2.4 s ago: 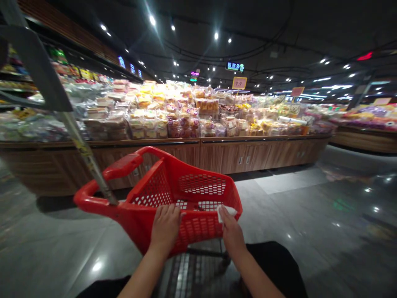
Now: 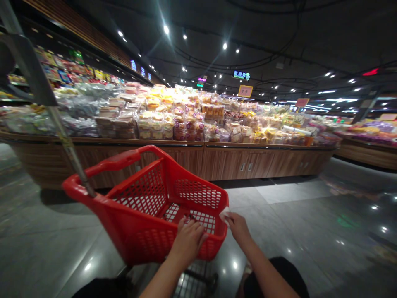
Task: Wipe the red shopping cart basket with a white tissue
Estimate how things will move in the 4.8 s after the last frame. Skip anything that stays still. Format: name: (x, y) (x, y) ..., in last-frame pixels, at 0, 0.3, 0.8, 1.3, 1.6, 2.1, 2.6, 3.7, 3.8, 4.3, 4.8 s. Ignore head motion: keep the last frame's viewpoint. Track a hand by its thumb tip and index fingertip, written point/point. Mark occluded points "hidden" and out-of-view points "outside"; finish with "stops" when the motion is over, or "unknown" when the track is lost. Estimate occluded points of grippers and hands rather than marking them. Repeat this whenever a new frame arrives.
white tissue: (225, 215) (223, 224) (221, 230) (223, 222) (225, 206) (225, 216) (222, 227) (221, 212) (221, 212) (219, 216) (221, 216)
left hand: (205, 234)/(204, 237) (204, 236)/(202, 240) (203, 239)/(202, 242) (202, 239)/(201, 242) (200, 241)/(200, 244) (201, 244)/(199, 248) (201, 244)/(199, 247) (181, 241)/(174, 250) (180, 241)/(173, 247) (177, 237)/(173, 244) (204, 245)/(201, 250)
right hand: (226, 217)/(221, 220) (224, 229)/(219, 235) (220, 239)/(218, 246) (224, 228)/(222, 235) (225, 210)/(222, 214) (226, 222)/(221, 224) (223, 232)/(218, 237) (223, 219)/(217, 219) (223, 220)/(217, 218) (222, 225)/(215, 221) (223, 226)/(216, 219)

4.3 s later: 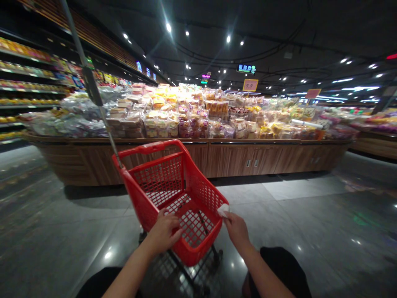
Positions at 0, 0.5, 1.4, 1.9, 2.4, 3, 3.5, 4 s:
red shopping cart: (172, 198) (170, 199) (172, 204) (174, 205) (178, 207) stops
white tissue: (223, 210) (225, 210) (230, 199) (210, 226) (211, 237) (210, 233) (210, 225) (212, 212)
left hand: (183, 229)/(179, 235) (208, 237)/(206, 241) (189, 251)/(189, 259) (181, 257)/(179, 265) (185, 264)/(181, 266) (201, 253)/(198, 257) (201, 255)/(198, 260) (201, 257)/(197, 262)
right hand: (226, 219)/(220, 215) (227, 220)/(220, 213) (233, 207)/(225, 196) (212, 234)/(207, 232) (213, 241)/(214, 245) (211, 234)/(212, 234) (211, 220)/(213, 223) (212, 216)/(210, 221)

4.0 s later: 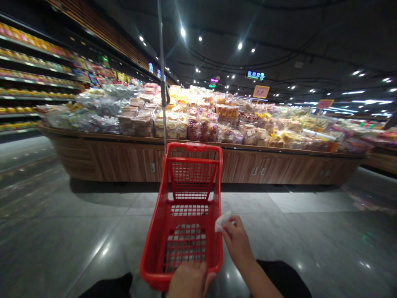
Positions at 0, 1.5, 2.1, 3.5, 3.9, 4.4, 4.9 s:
red shopping cart: (187, 212) (201, 208) stops
white tissue: (222, 222) (208, 242) (193, 258) (200, 247) (218, 218) (210, 230) (207, 234)
left hand: (210, 272)/(204, 277) (195, 272)/(183, 273) (191, 271)/(180, 270) (191, 260)/(191, 264) (183, 263)/(181, 269) (181, 260)/(178, 264) (182, 260)/(178, 264)
right hand: (223, 227)/(220, 231) (213, 256)/(211, 247) (200, 267)/(193, 260) (203, 246)/(195, 238) (220, 219)/(214, 214) (210, 229)/(203, 224) (209, 230)/(202, 225)

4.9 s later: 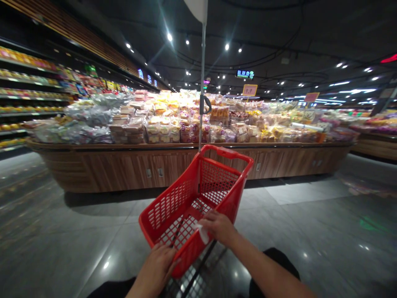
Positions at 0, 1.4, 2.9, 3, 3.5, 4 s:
white tissue: (202, 232) (209, 212) (182, 226) (181, 229) (186, 224) (190, 218)
left hand: (180, 259)/(176, 264) (172, 237)/(171, 238) (172, 228)/(172, 235) (172, 227)/(172, 234) (171, 230)/(170, 238) (170, 230)/(168, 237)
right hand: (204, 228)/(197, 224) (215, 209)/(207, 204) (188, 228)/(181, 219) (188, 227)/(182, 219) (192, 226)/(185, 217) (193, 223)/(187, 214)

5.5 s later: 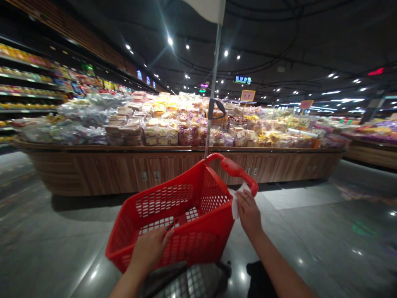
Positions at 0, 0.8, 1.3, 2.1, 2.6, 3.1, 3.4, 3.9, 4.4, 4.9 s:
red shopping cart: (181, 216) (177, 215) (175, 217) (174, 218) (175, 216) (176, 216) (176, 216) (175, 216) (172, 217) (170, 218)
white tissue: (237, 201) (243, 203) (232, 212) (241, 206) (221, 206) (234, 203) (228, 207) (229, 204) (227, 202) (230, 199)
left hand: (171, 230)/(166, 238) (183, 219)/(181, 223) (178, 220)/(174, 225) (176, 221)/(173, 226) (209, 214)/(203, 213) (205, 215)/(198, 217) (203, 215)/(196, 217) (203, 218)/(195, 216) (203, 219)/(194, 219) (200, 222)/(191, 222)
right hand: (238, 202)/(233, 193) (242, 199)/(236, 192) (235, 206)/(229, 203) (244, 208)/(235, 200) (225, 214)/(221, 203) (237, 215)/(231, 203) (223, 219)/(221, 207) (225, 214)/(221, 209) (235, 198)/(229, 202) (244, 191)/(238, 195)

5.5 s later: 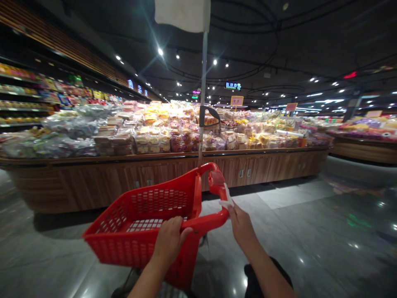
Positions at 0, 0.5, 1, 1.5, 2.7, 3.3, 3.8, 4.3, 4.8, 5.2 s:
red shopping cart: (160, 225) (161, 226) (164, 224) (165, 224) (166, 223) (167, 219) (166, 217) (164, 215) (164, 212) (168, 208)
white tissue: (227, 199) (227, 201) (222, 205) (220, 208) (217, 209) (207, 212) (207, 195) (191, 215) (189, 215) (186, 212)
left hand: (191, 226)/(184, 227) (192, 227)/(184, 228) (195, 225)/(187, 227) (195, 225)/(188, 227) (191, 225)/(185, 225) (169, 234)/(167, 224) (160, 229)/(162, 221) (195, 233)/(187, 234) (188, 232)/(182, 230) (182, 230)/(178, 230)
right hand: (229, 203)/(221, 198) (228, 208)/(224, 198) (222, 208)/(222, 212) (222, 208)/(218, 213) (226, 208)/(217, 206) (216, 226)/(208, 214) (214, 201)/(207, 194) (190, 211)/(183, 211) (187, 217)/(182, 218) (188, 219)/(180, 216)

